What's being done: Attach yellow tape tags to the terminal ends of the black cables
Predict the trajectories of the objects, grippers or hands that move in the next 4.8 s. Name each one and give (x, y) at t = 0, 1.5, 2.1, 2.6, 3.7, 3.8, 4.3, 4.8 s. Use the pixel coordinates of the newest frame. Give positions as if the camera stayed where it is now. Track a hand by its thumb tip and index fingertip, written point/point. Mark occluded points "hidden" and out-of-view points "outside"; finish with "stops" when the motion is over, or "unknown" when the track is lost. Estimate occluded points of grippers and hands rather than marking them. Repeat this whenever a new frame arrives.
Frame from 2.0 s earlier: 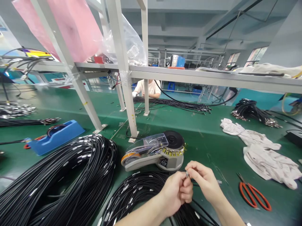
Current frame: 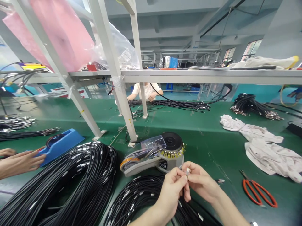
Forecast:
black cable with metal terminal: (184, 180) (182, 173) (178, 169) (180, 175) stops
yellow tape strip: hidden hidden (191, 138) (180, 166) (181, 168) (181, 168) (179, 168) (182, 169)
left hand: (189, 174)/(185, 180) (184, 174)/(184, 172) (178, 165)/(178, 167) (183, 167)/(180, 171) (183, 168)/(182, 172) (183, 167)/(182, 172) (176, 162)/(178, 173) (177, 164)/(180, 173)
right hand: (189, 176)/(186, 171) (191, 145)/(189, 147) (188, 139)/(189, 144) (179, 165)/(183, 171) (179, 165)/(184, 172) (179, 165)/(184, 171) (178, 166)/(182, 173) (186, 165)/(180, 163)

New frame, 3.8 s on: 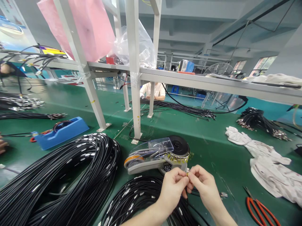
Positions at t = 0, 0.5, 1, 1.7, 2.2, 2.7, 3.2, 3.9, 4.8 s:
black cable with metal terminal: (186, 182) (183, 181) (185, 180) (187, 182) (189, 181) (192, 188) (206, 202) (225, 222) hidden
black cable with metal terminal: hidden hidden hidden hidden hidden hidden hidden (222, 199) (198, 199)
yellow tape strip: (187, 175) (186, 175) (188, 177) (188, 175) (190, 176) (193, 185) (211, 202) outside hidden
left hand: (192, 175)/(189, 179) (185, 169)/(185, 180) (187, 171)/(188, 180) (192, 178)/(189, 183) (194, 179)/(195, 188) (197, 185)/(197, 198) outside (222, 200)/(223, 203) (200, 194)/(194, 204)
right hand: (188, 171)/(192, 179) (187, 172)/(190, 181) (196, 173)/(188, 170) (191, 173)/(191, 179) (194, 176)/(193, 177) (197, 184)/(194, 185) (241, 181)/(237, 182) (238, 183)/(234, 186) (200, 186)/(199, 193)

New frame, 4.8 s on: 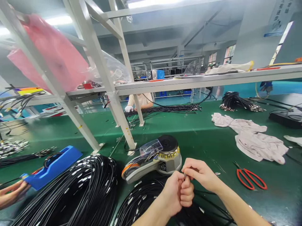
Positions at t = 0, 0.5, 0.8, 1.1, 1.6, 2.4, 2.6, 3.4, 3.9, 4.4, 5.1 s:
black cable with metal terminal: (184, 180) (179, 176) (180, 170) (176, 169) (172, 169) (173, 171) (173, 171) (170, 171) (170, 170) (173, 167) (174, 169)
yellow tape strip: hidden hidden hidden (179, 148) (182, 157) (177, 164) (177, 164) (175, 168) (175, 166) (175, 163) (176, 165)
left hand: (186, 176)/(182, 186) (180, 174)/(177, 182) (182, 170)/(182, 173) (177, 164)/(176, 167) (174, 163)/(173, 164) (175, 163)/(175, 167) (175, 163)/(175, 166) (168, 161)/(169, 171) (169, 161)/(170, 169) (174, 164)/(172, 168) (174, 165)/(178, 174)
right hand: (184, 170)/(184, 175) (179, 166)/(179, 173) (183, 154)/(183, 161) (179, 143)/(182, 149) (180, 153)/(184, 162) (175, 162)/(181, 170) (176, 162)/(181, 170) (174, 164)/(177, 173) (175, 161)/(174, 163) (175, 160)/(176, 165) (175, 162)/(175, 166)

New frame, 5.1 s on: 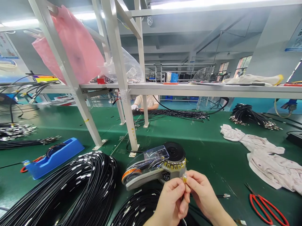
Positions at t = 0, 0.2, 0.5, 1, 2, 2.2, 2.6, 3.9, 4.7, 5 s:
black cable with metal terminal: (184, 186) (187, 191) (185, 192) (231, 220) stops
black cable with metal terminal: (220, 196) (220, 196) (220, 196) (220, 196) (223, 216) outside (189, 194) (186, 192) stops
yellow tape strip: (184, 181) (187, 187) (184, 186) (238, 222) stops
yellow tape strip: hidden hidden hidden hidden hidden hidden (187, 160) (184, 166) stops
left hand: (185, 182)/(188, 193) (187, 185)/(190, 204) (186, 188)/(188, 203) outside (234, 223)/(231, 218) outside (192, 189)/(195, 194) (189, 186)/(188, 190) (190, 188)/(187, 193) (188, 185)/(186, 190)
right hand: (185, 178)/(185, 182) (188, 184)/(187, 186) (188, 182)/(188, 191) (230, 175)/(226, 178) (224, 174)/(219, 176) (203, 168)/(200, 169) (185, 157)/(186, 163) (186, 184)/(185, 169) (187, 183)/(184, 172) (189, 183)/(185, 171)

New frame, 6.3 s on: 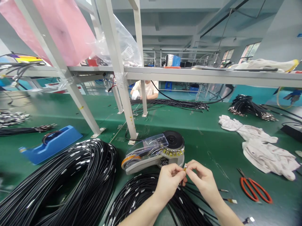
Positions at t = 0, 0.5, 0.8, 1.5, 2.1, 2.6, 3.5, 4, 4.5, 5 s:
black cable with metal terminal: (182, 175) (181, 173) (177, 173) (193, 187) (186, 177) (188, 177) (187, 175) (185, 175) hidden hidden
yellow tape strip: (185, 169) (183, 168) (180, 168) (197, 180) (188, 173) (189, 172) (186, 170) (185, 168) hidden hidden
yellow tape strip: hidden hidden hidden hidden hidden hidden hidden hidden (184, 150) (234, 150)
left hand: (188, 171)/(187, 177) (183, 165)/(180, 177) (177, 162)/(178, 173) (201, 192)/(195, 187) (190, 176)/(190, 181) (191, 176)/(194, 184) (193, 177)/(187, 179) (190, 175)/(185, 177) (199, 213)/(211, 207) (194, 195)/(201, 195)
right hand: (187, 169)/(188, 176) (185, 170)/(185, 178) (184, 167)/(180, 171) (189, 166)/(185, 166) (190, 171)/(189, 172) (191, 172)/(192, 175) (189, 168)/(189, 174) (191, 164)/(188, 167) (186, 148)/(186, 154) (237, 155)/(235, 152)

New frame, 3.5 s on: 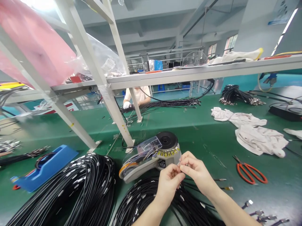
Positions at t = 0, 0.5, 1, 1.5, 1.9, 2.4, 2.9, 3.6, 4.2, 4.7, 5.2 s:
black cable with metal terminal: (218, 180) (218, 180) (218, 180) (218, 180) (223, 182) (215, 175) (189, 171) (184, 167) (185, 166) (182, 165) (187, 167)
yellow tape strip: hidden hidden (177, 148) (218, 139) (231, 154) (232, 162) (192, 163) (188, 163) (187, 164) (186, 165) (188, 162)
left hand: (186, 173)/(182, 175) (183, 171)/(179, 174) (199, 207)/(209, 198) (192, 190)/(199, 188) (220, 183)/(220, 180) (211, 170)/(211, 172) (195, 165)/(193, 167) (192, 163)/(190, 166) (190, 162)/(189, 168) (181, 158)/(182, 166) (190, 165)/(185, 163)
right hand: (180, 165)/(182, 170) (183, 160)/(181, 164) (178, 145)/(179, 152) (221, 143)/(220, 141) (231, 157)/(231, 157) (234, 163)/(234, 168) (194, 164)/(199, 174) (191, 162)/(194, 170) (190, 163)/(193, 170) (190, 157)/(188, 162) (190, 161)/(191, 166)

